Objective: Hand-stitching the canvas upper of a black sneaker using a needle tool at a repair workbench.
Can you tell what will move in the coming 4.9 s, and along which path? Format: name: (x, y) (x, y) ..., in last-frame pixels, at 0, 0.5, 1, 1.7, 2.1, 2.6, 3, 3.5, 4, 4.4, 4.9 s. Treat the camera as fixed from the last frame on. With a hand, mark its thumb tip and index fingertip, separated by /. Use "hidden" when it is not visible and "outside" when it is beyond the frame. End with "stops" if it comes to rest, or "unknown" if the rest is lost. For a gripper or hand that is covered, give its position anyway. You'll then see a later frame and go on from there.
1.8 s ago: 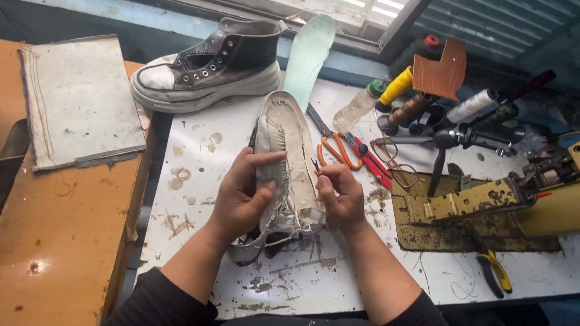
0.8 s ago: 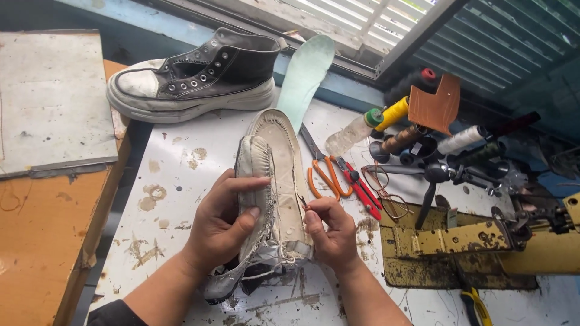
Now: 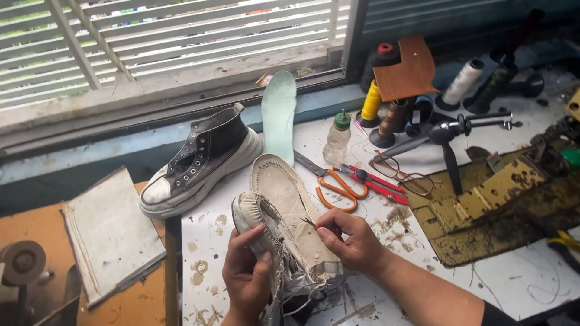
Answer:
black and white canvas sneaker upper: (269, 254) (270, 257) (267, 263) (269, 274) (266, 277) (271, 276) (272, 276) (281, 272) (292, 269) (311, 284) (286, 275)
orange-handled seam ripper: (316, 227) (316, 229) (318, 260) (316, 303) (315, 304) (318, 307) (317, 308) (320, 309) (323, 299) (374, 248) (326, 303)
left hand: (267, 254)/(263, 230) (268, 253)/(260, 231) (277, 272)/(253, 244) (289, 306)/(270, 283) (276, 317)/(250, 289) (277, 312)/(266, 299) (285, 303)/(268, 293) (295, 308)/(281, 296) (306, 308)/(289, 277) (366, 321)/(371, 319) (285, 296)/(255, 276)
right hand: (321, 233)/(318, 233) (321, 235)/(319, 236) (321, 271)/(319, 263) (323, 313)/(314, 295) (322, 313)/(311, 299) (326, 314)/(318, 300) (326, 317)/(316, 303) (326, 313)/(323, 308) (330, 304)/(327, 296) (377, 223)/(371, 223) (330, 310)/(327, 302)

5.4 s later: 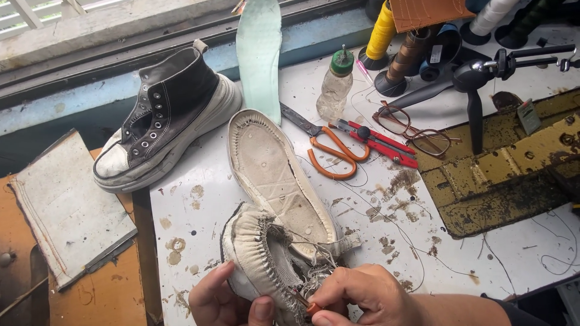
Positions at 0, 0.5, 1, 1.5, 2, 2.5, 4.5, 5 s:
black and white canvas sneaker upper: (267, 265) (268, 268) (279, 266) (288, 273) (291, 281) (292, 281) hidden hidden
orange-handled seam ripper: (312, 309) (313, 309) (315, 304) (315, 295) (316, 287) (310, 292) (313, 324) (313, 322)
left hand: (267, 295)/(231, 271) (271, 303)/(216, 258) (281, 300)/(236, 246) (296, 297)/(269, 232) (302, 297)/(278, 230) (269, 294)/(273, 248) unknown
right hand: (318, 317)/(317, 306) (317, 316)/(316, 307) (320, 313)/(319, 298) (317, 309)/(316, 290) (321, 297)/(320, 284) (314, 307)/(315, 289) outside/(316, 314) outside/(314, 312)

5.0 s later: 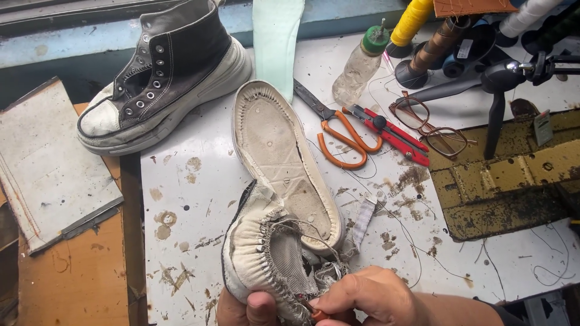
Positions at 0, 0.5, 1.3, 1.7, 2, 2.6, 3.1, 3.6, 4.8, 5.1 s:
black and white canvas sneaker upper: hidden (276, 260) (279, 256) (278, 256) (277, 255) (277, 254) (286, 255) (279, 256) (277, 254) (283, 255)
orange-handled seam ripper: (317, 314) (319, 314) (331, 307) (320, 313) (320, 314) (320, 311) (335, 296) (351, 279) (316, 312) (317, 311)
right hand: outside/(318, 305) (322, 325)/(319, 304) (331, 320)/(333, 299) outside/(325, 303) outside/(324, 304) (322, 321)/(326, 305) (361, 257)/(367, 243) (353, 287)/(353, 275) (320, 323)/(321, 308) (319, 321)/(323, 306)

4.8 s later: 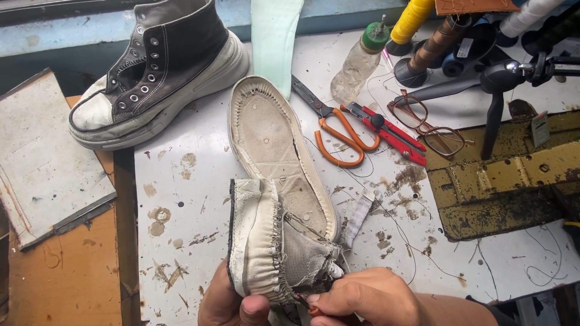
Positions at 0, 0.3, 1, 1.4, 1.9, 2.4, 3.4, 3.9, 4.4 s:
black and white canvas sneaker upper: (276, 252) (282, 253) (274, 257) (278, 255) (307, 255) (276, 252) (282, 250) (284, 252) (314, 275)
orange-handled seam ripper: (314, 310) (314, 309) (314, 306) (315, 303) (394, 301) (327, 298) (318, 293) (322, 296) (398, 269)
left hand: (261, 302)/(260, 242) (270, 299)/(277, 264) (286, 301)/(281, 282) (291, 299)/(295, 275) (313, 288)/(324, 264) (285, 282)/(264, 252) (274, 282)/(267, 240) (289, 285)/(296, 265) (322, 269)/(331, 272)
right hand: (318, 321)/(318, 306) (317, 319)/(321, 305) (318, 320)/(318, 298) (312, 314)/(321, 296) (398, 257)/(394, 264) (324, 309)/(331, 293) (319, 305)/(322, 291) (319, 304)/(329, 294) (409, 251)/(382, 231)

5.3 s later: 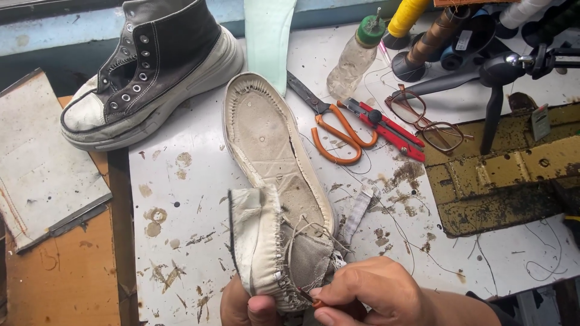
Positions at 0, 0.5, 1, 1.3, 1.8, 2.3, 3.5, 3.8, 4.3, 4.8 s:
black and white canvas sneaker upper: (279, 255) (284, 257) (285, 259) (288, 258) (277, 267) (274, 264) (264, 264) (261, 272) (255, 271) (253, 273)
orange-handled seam ripper: (318, 304) (319, 288) (336, 302) (344, 298) (307, 288) (305, 290) (301, 275) (308, 278) (307, 293) (309, 299)
left hand: (262, 299)/(276, 271) (278, 285)/(305, 262) (288, 279)/(310, 281) (276, 268)/(304, 266) (252, 259)/(266, 213) (249, 255)/(245, 225) (235, 258)/(232, 215) (231, 263)/(229, 216) (230, 276)/(214, 241) (226, 282)/(208, 245)
right hand: (319, 313)/(321, 297) (321, 300)/(320, 284) (325, 275)/(321, 271) (322, 264)/(320, 262) (308, 301)/(308, 290) (309, 301)/(306, 286) (313, 292)/(301, 276) (325, 274)/(314, 272) (319, 303)/(306, 280) (318, 303)/(310, 288)

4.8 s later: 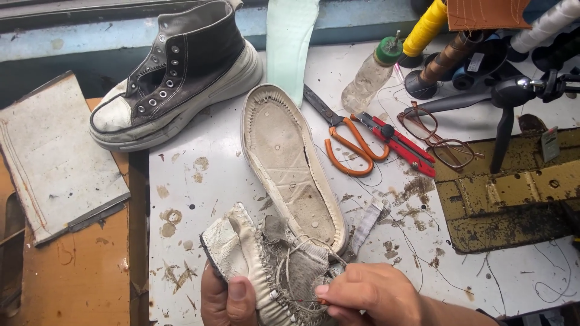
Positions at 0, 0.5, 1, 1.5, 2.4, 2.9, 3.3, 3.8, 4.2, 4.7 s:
black and white canvas sneaker upper: (266, 274) (265, 275) (264, 277) (269, 278) (285, 279) (312, 286) (302, 281) (292, 278) (286, 272) (293, 255)
orange-handled seam ripper: (323, 302) (317, 298) (317, 301) (323, 305) (327, 287) (493, 236) (354, 278) (374, 300) (379, 290) (358, 270)
left hand: (239, 282)/(223, 245) (241, 290)/(223, 251) (239, 297)/(217, 261) (253, 301)/(231, 257) (295, 289)/(292, 260) (327, 299)/(343, 261) (290, 288)/(301, 234) (263, 272)/(274, 248) (250, 259)/(268, 233) (269, 262)/(281, 236)
right hand: (331, 305)/(324, 290) (327, 306)/(319, 286) (326, 307)/(318, 288) (330, 310)/(326, 294) (344, 292)/(324, 281) (496, 242)/(476, 225) (336, 297)/(320, 267) (342, 318)/(350, 287) (344, 289)/(349, 285) (324, 274)/(344, 239)

